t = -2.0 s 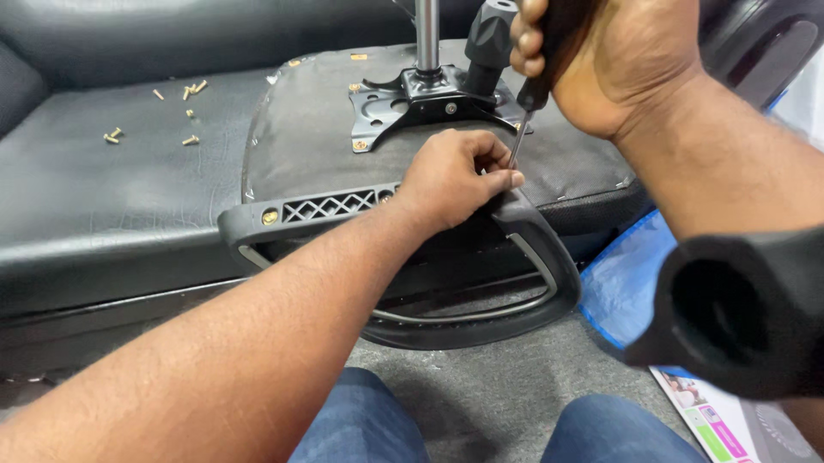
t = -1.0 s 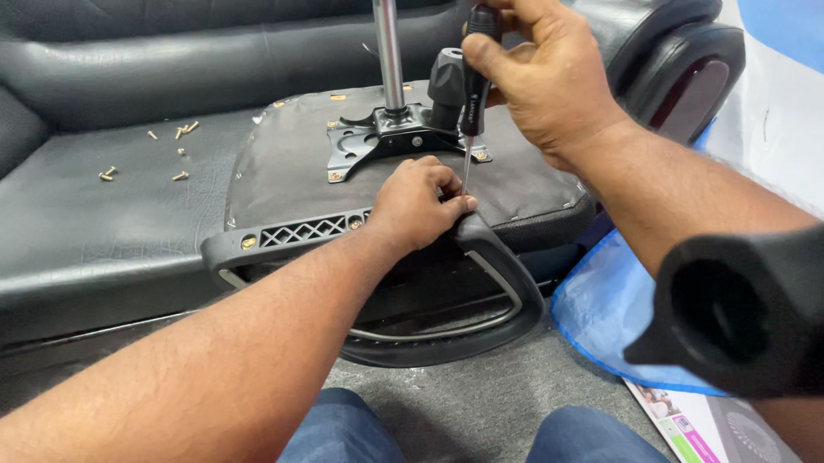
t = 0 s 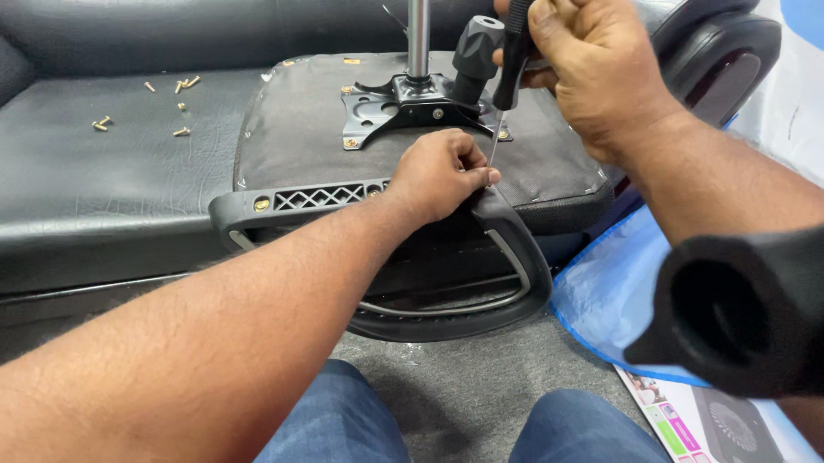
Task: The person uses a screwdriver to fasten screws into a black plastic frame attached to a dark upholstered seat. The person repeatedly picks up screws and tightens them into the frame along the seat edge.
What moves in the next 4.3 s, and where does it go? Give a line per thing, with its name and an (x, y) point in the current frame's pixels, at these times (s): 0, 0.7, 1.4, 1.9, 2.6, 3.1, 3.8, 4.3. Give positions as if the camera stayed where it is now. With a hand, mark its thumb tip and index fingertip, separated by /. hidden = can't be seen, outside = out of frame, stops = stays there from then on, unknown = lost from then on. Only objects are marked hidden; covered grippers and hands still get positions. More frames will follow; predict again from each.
black-handled screwdriver: (510, 75) (510, 75) (524, 79) (511, 79) (518, 76) (534, 68) (531, 76) (521, 78)
right hand: (524, 6)/(505, 13) (522, 20)/(533, 3) (527, 16)/outside (529, 17)/(517, 8) (532, 12)/outside (545, 22)/outside (554, 29)/outside (538, 33)/outside

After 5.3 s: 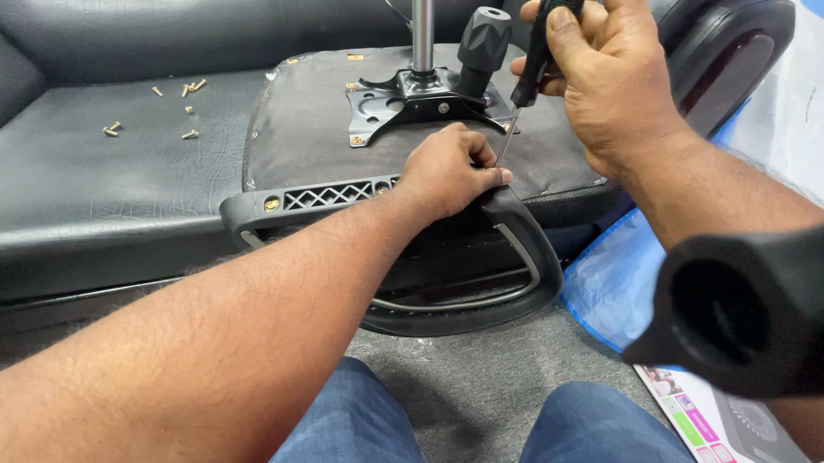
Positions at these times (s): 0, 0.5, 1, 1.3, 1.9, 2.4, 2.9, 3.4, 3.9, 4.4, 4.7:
black-handled screwdriver: (533, 69) (529, 73) (532, 71) (549, 71) (529, 74) (515, 72) (524, 73) (542, 46) (449, 66) (380, 94) (380, 98)
left hand: (508, 180)/(485, 177) (510, 178)/(486, 175) (511, 179)/(485, 175) (510, 179)/(491, 173) (514, 176)/(485, 171) (503, 175)/(485, 176) (505, 173)/(488, 171) (497, 179)/(486, 164) (411, 179)/(384, 177) (292, 163)/(270, 164) (255, 169)/(218, 178)
right hand: (552, 6)/outside (527, 25)/(533, 16) (536, 27)/outside (542, 16)/outside (533, 49)/(548, 32) (521, 47)/(525, 30) (527, 45)/outside (539, 36)/outside (453, 44)/outside (376, 77)/(403, 17) (357, 101)/(383, 53)

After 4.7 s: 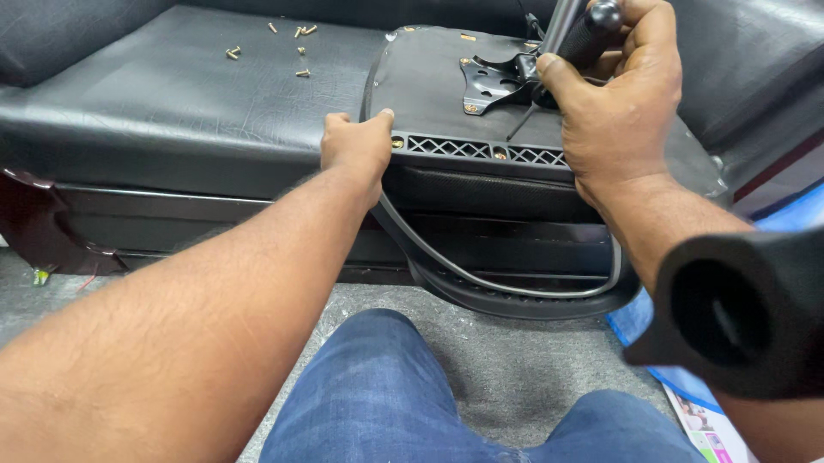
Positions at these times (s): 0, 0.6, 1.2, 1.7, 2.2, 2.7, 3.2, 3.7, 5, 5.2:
black-handled screwdriver: (569, 62) (593, 118) (591, 156) (613, 144) (615, 139) (579, 135) (534, 150) (520, 142) (498, 154) (498, 155)
black plastic armrest frame: (500, 216) (508, 224) (513, 233) (526, 229) (530, 228) (536, 227) (532, 228) (527, 229) stops
left hand: (388, 114)/(345, 117) (385, 138)/(364, 137) (402, 123)/(394, 152) (399, 133)/(379, 157) (401, 124)/(385, 158) (408, 135)/(369, 135) (473, 140)/(451, 114) (492, 151)/(514, 123) (497, 164)/(493, 143) (497, 163)/(494, 145)
right hand: (542, 61)/(592, 18) (530, 122)/(555, 101) (554, 139)/(567, 125) (567, 122)/(570, 112) (564, 111)/(578, 108) (531, 110)/(530, 115) (491, 140)/(518, 118) (517, 162)/(533, 114) (512, 157)/(515, 146) (512, 156)/(516, 145)

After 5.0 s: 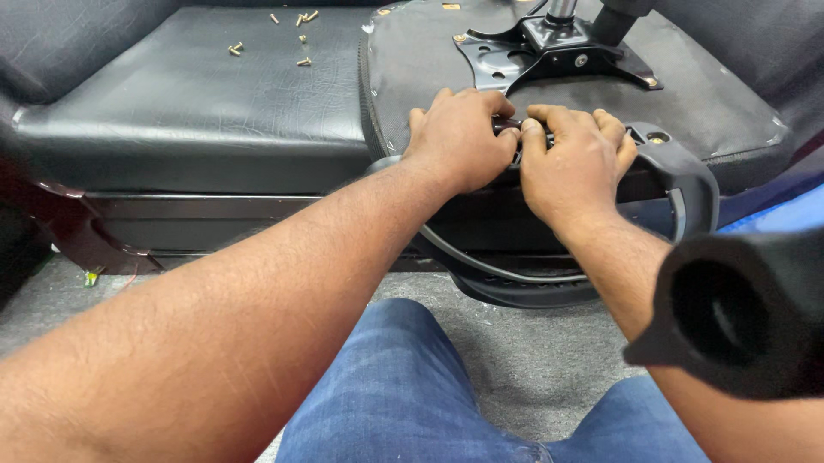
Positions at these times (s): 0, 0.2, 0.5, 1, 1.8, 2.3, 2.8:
black-handled screwdriver: (510, 125) (509, 126) (508, 124) (504, 120) (504, 120) (504, 120) (485, 133)
left hand: (512, 137)/(507, 114) (512, 136)/(508, 115) (512, 138)/(508, 118) (513, 131)/(504, 99) (413, 105)/(374, 121) (424, 119)/(397, 141) (436, 107)/(409, 109)
right hand: (528, 127)/(532, 114) (529, 126)/(532, 113) (528, 127)/(533, 114) (525, 130)/(560, 100) (522, 136)/(583, 102) (489, 134)/(500, 99) (506, 151)/(488, 107)

